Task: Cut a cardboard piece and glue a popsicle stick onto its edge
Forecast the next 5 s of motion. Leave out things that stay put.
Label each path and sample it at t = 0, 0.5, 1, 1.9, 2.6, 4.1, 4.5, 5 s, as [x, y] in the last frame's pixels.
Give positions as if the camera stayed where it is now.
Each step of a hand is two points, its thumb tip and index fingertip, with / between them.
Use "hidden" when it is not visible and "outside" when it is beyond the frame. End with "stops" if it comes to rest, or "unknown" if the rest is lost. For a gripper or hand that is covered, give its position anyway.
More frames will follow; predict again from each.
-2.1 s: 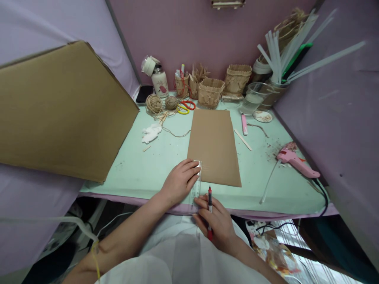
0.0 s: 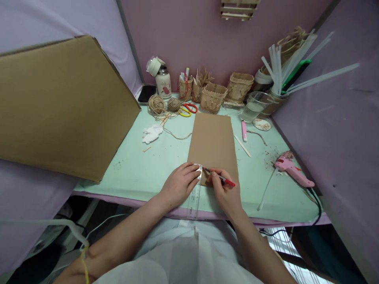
clear plastic ruler: [195, 193] [195, 194] [195, 195] [195, 194] [225, 199] [238, 199] stops
red pen: [219, 177] [219, 179] [218, 195] [212, 207] [248, 230] [261, 232] stops
left hand: [198, 178]/[205, 173] [198, 178]/[204, 173] [199, 178]/[204, 173] [197, 178]/[202, 172] [227, 190]/[230, 181] [237, 185]/[242, 181] stops
right hand: [213, 172]/[208, 172] [213, 174]/[208, 174] [213, 189]/[207, 189] [188, 218]/[198, 209] [225, 228]/[227, 230] [237, 228]/[243, 229] stops

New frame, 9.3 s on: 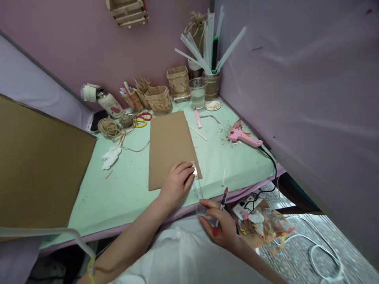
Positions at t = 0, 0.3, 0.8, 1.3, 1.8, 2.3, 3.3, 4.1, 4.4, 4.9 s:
clear plastic ruler: [197, 189] [197, 188] [197, 189] [196, 188] [196, 189] [196, 189] [197, 189] [208, 171] [201, 140] [208, 124]
red pen: [221, 211] [222, 210] [232, 214] [211, 169] [209, 168] [208, 168] [216, 194] [234, 180] [219, 148] [221, 124]
left hand: [193, 174]/[197, 170] [194, 174]/[197, 170] [194, 174]/[197, 170] [194, 174]/[198, 172] [194, 174]/[198, 172] [194, 174]/[198, 172] [194, 174]/[197, 171] [162, 178]/[162, 168] [145, 170]/[145, 161] [146, 167]/[146, 160]
right hand: [203, 218]/[205, 215] [203, 217]/[205, 214] [213, 212]/[210, 202] [206, 166]/[202, 164] [203, 165]/[201, 166] [202, 165]/[200, 167] [211, 189]/[208, 188] [215, 182]/[217, 172] [214, 154]/[213, 150] [212, 133]/[214, 129]

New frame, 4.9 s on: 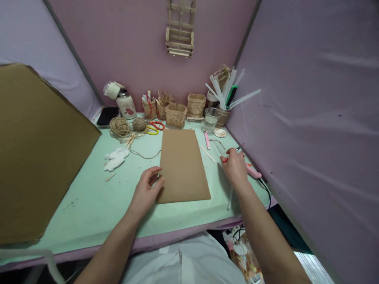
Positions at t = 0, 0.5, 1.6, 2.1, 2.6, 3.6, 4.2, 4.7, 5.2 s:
red pen: [234, 152] [217, 151] [203, 197] stops
wooden popsicle stick: [207, 154] [207, 153] [191, 187] [190, 186] stops
left hand: [162, 177]/[162, 170] [164, 182]/[165, 173] [202, 228]/[195, 198] [202, 220]/[191, 192] [200, 220]/[191, 192] [200, 217]/[190, 192] [199, 216]/[191, 191] [198, 215]/[191, 192] [195, 213]/[191, 192]
right hand: [224, 158]/[227, 154] [216, 159]/[213, 154] [197, 201]/[194, 200] [195, 202]/[190, 196] [193, 202]/[191, 198] [192, 202]/[191, 198] [194, 200]/[192, 199] [196, 199]/[192, 199] [195, 197]/[191, 196]

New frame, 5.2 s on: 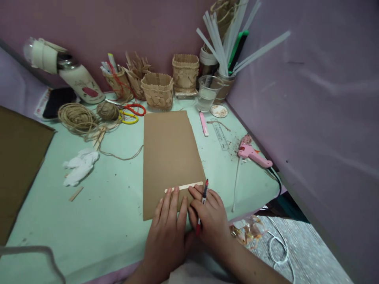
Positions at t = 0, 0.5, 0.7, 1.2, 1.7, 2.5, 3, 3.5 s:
red pen: [203, 205] [207, 206] [206, 207] [209, 209] [215, 222] [216, 183] [208, 195] [211, 195]
wooden popsicle stick: [184, 187] [180, 185] [181, 184] [181, 185] [184, 185] [194, 164] [206, 153] [206, 153]
small rectangular cardboard sheet: [171, 158] [171, 158] [171, 158] [171, 158] [171, 158] [171, 158] [169, 159] [165, 168]
left hand: [193, 222]/[186, 197] [191, 222]/[187, 196] [191, 223]/[187, 196] [192, 223]/[189, 196] [193, 224]/[188, 196] [193, 228]/[187, 203] [135, 218]/[130, 197] [139, 226]/[148, 199]
right hand: [192, 207]/[186, 204] [193, 206]/[187, 200] [193, 206]/[187, 198] [193, 206]/[188, 198] [196, 208]/[191, 207] [210, 173]/[205, 170] [198, 181]/[197, 175] [199, 180]/[197, 171]

